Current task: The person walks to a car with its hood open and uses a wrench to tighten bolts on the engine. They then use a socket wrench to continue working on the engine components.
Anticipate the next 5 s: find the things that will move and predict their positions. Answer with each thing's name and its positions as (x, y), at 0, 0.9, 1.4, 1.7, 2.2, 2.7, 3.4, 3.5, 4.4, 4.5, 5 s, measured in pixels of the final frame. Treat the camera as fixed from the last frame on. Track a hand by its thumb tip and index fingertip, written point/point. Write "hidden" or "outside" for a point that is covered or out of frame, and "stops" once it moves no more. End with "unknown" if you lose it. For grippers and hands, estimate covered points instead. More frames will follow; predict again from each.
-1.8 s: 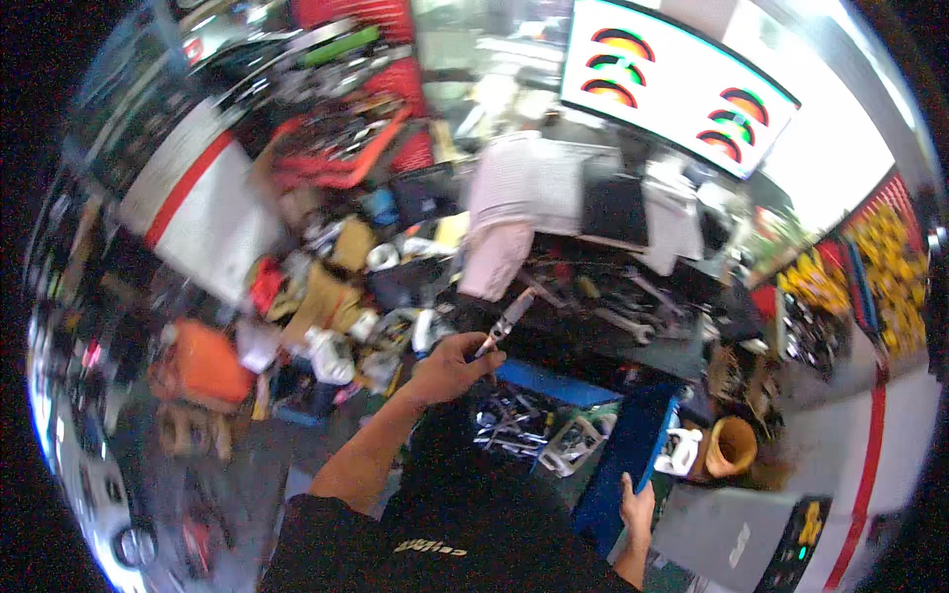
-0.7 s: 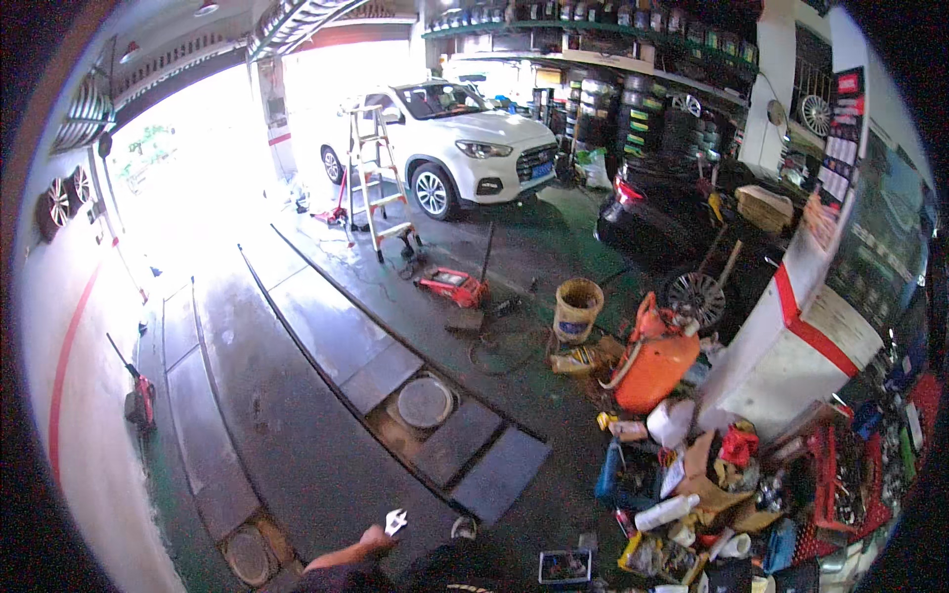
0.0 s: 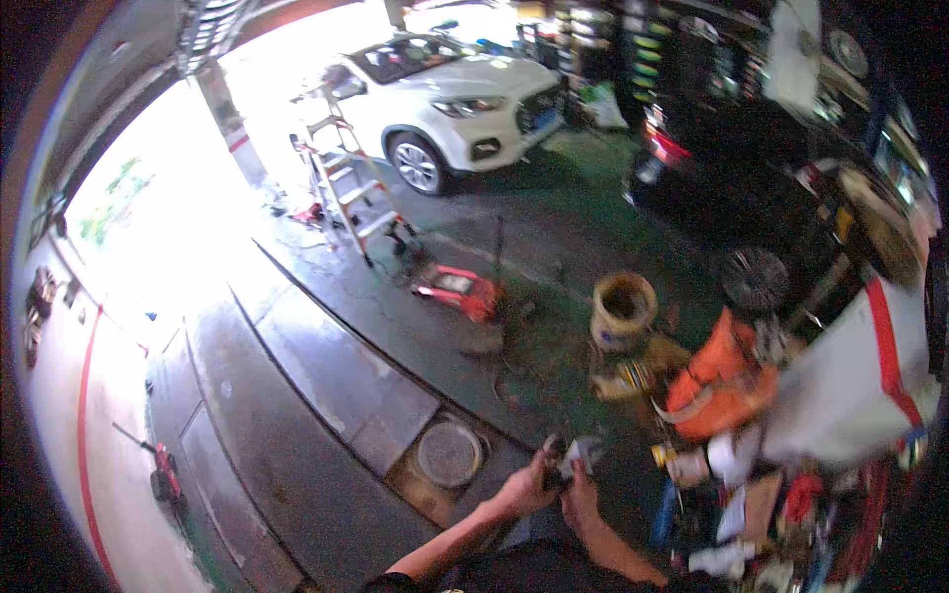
green-handled adjustable wrench: (569, 463) (617, 191) (594, 148) (614, 134) (700, 187) (791, 250) (883, 332) (896, 341) hidden hidden hidden
left hand: (560, 489)/(551, 450) (591, 205)/(596, 205) (579, 164)/(577, 166) (597, 144)/(593, 143) (681, 176)/(687, 181) (778, 237)/(783, 249) (869, 333)/(867, 340) (884, 343)/(883, 349) unknown
right hand: (578, 460)/(562, 459) (624, 191)/(629, 189) (596, 134)/(594, 138) (620, 124)/(618, 126) (711, 187)/(711, 197) (791, 247)/(805, 260) (895, 319)/(894, 325) (903, 327)/(904, 334) unknown

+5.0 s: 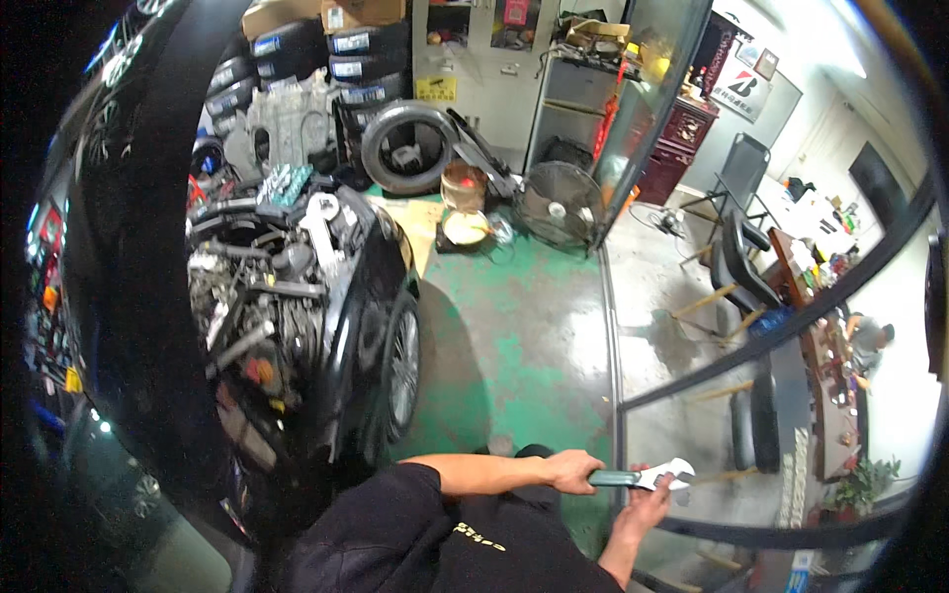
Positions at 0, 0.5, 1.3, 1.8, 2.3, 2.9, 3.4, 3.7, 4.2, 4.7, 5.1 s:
green-handled adjustable wrench: (633, 479) (549, 241) (391, 127) (308, 121) (248, 134) (209, 180) (204, 228) (208, 251) (211, 259) stops
left hand: (590, 490)/(593, 478) (531, 268)/(525, 264) (395, 143)/(388, 149) (324, 121)/(321, 128) (263, 128)/(261, 134) (216, 160)/(218, 161) (199, 206)/(202, 210) (200, 228)/(203, 230) (205, 236)/(205, 242) (194, 243)/(195, 247) (196, 241)/(199, 247)
right hand: (672, 477)/(661, 469) (573, 216)/(569, 222) (390, 110)/(389, 117) (299, 112)/(300, 120) (237, 131)/(237, 138) (197, 199)/(205, 200) (203, 255)/(208, 249) (214, 273)/(216, 266) stops

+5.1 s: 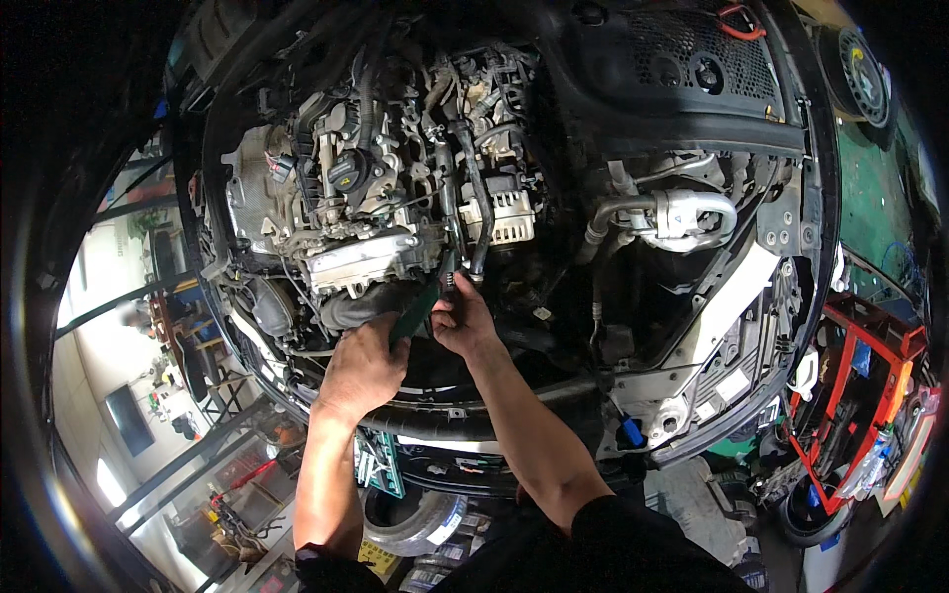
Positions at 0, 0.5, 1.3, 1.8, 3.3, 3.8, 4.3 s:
green-handled adjustable wrench: (426, 299) (429, 317) (433, 324) (436, 312) (420, 268) (412, 283) (415, 305)
left hand: (401, 342)/(394, 323) (413, 362)/(405, 334) (421, 366)/(410, 348) (416, 359)/(410, 346) (346, 243)/(374, 282) (365, 282)/(386, 316) (404, 341)/(411, 363)
right hand: (456, 274)/(450, 283) (461, 277)/(452, 286) (467, 282)/(456, 283) (464, 280)/(447, 277) (431, 278)/(396, 272) (484, 297)/(490, 290) (481, 250)/(487, 262)

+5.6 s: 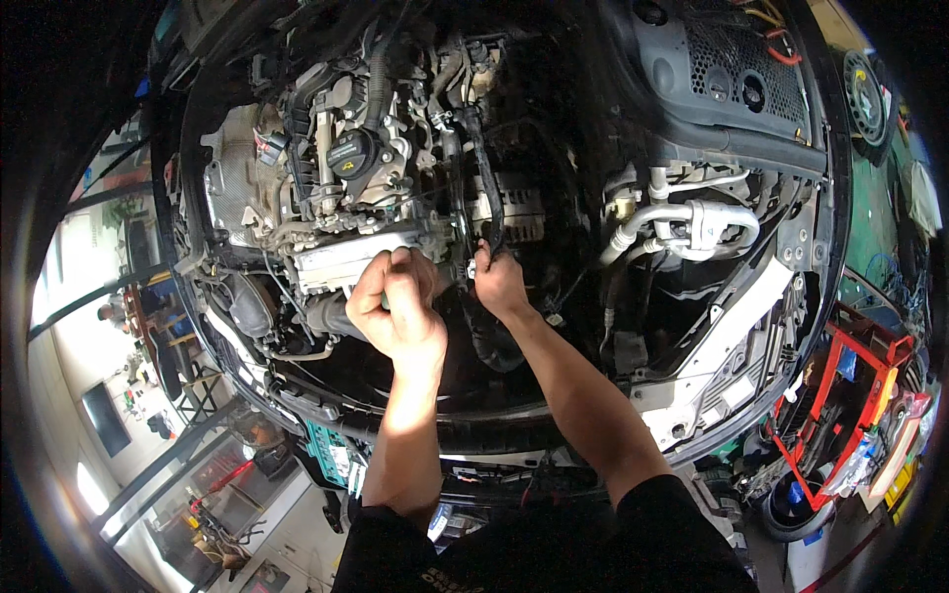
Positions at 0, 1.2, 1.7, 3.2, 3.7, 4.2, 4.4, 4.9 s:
green-handled adjustable wrench: (440, 279) (444, 314) (442, 308) (384, 535) (394, 543) (404, 544) (412, 538) (380, 528)
left hand: (397, 258)/(412, 294) (411, 315)/(418, 347) (425, 307)/(424, 341) (284, 570)/(309, 582) (322, 566)/(340, 574) (334, 564)/(353, 574) (338, 553)/(358, 568) (307, 572)/(331, 578)
right hand: (478, 248)/(480, 252) (489, 250)/(486, 259) (486, 252)/(483, 258) (470, 333)/(511, 311) (496, 313)/(547, 271) (491, 323)/(525, 291) (499, 304)/(539, 279) (491, 313)/(525, 294)

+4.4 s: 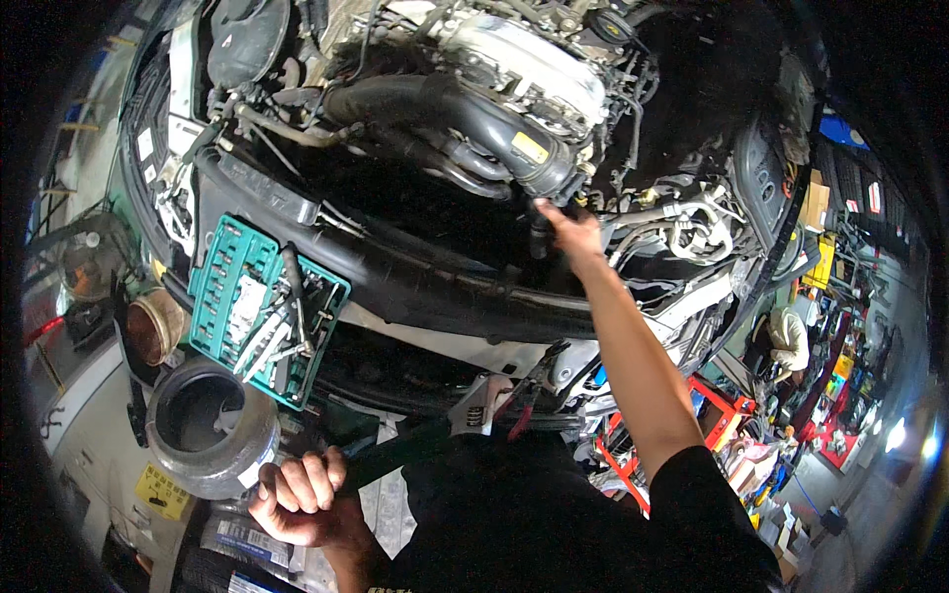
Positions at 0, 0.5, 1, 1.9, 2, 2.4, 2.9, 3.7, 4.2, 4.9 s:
green-handled adjustable wrench: (414, 443) (523, 376) (536, 268) (525, 242) (526, 241) (522, 234) (511, 231) (510, 233) (517, 234) (521, 237)
left hand: (255, 480)/(287, 510) (354, 529)/(371, 533) (530, 310)/(517, 294) (535, 286)/(507, 260) (537, 284)/(510, 260) (528, 280)/(510, 255) (506, 276)/(479, 249) (509, 278)/(484, 246) (515, 281)/(490, 251) (528, 281)/(492, 256)
right hand: (538, 203)/(562, 206) (526, 207)/(545, 211) (542, 237)/(543, 239) (537, 198)/(551, 201) (540, 193)/(552, 209) (538, 184)/(548, 208) (533, 181)/(542, 211) (536, 190)/(544, 209) stops

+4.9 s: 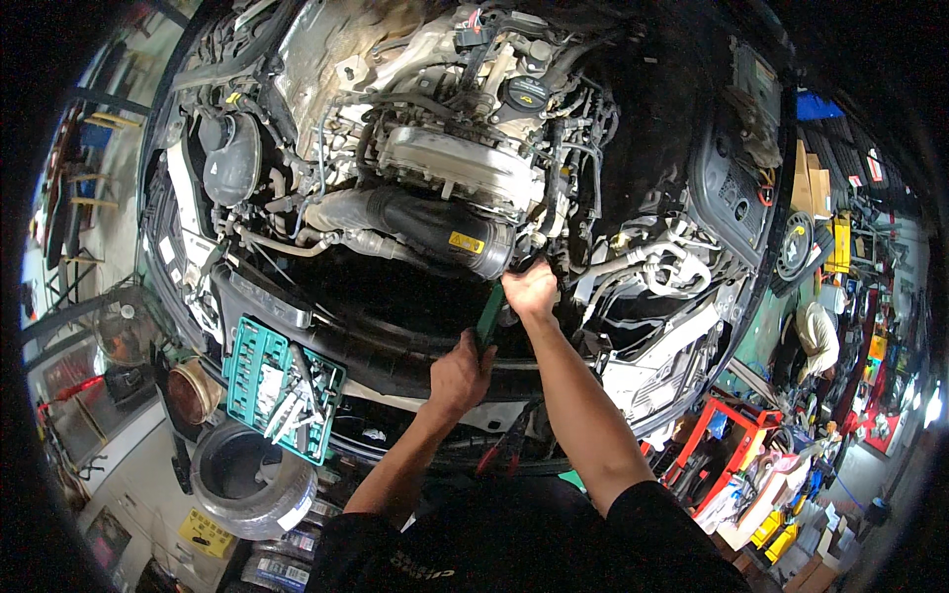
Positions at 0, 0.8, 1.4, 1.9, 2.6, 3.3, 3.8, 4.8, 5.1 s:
green-handled adjustable wrench: (491, 308) (496, 299) (493, 299) (481, 301) (479, 297) (470, 304) (479, 307) (520, 313) (526, 320)
left hand: (495, 350)/(465, 329) (494, 341)/(474, 321) (491, 345)/(474, 319) (483, 346)/(465, 320) (480, 338)/(468, 325) (466, 337)/(458, 324) (487, 338)/(480, 334) (535, 347)/(521, 331) (542, 356)/(526, 341)
right hand: (504, 254)/(520, 271) (508, 248)/(526, 265) (511, 263)/(512, 261) (495, 260)/(507, 271) (490, 247)/(500, 269) (479, 251)/(491, 269) (482, 250)/(495, 264) (532, 263)/(540, 272) (532, 278)/(537, 281)

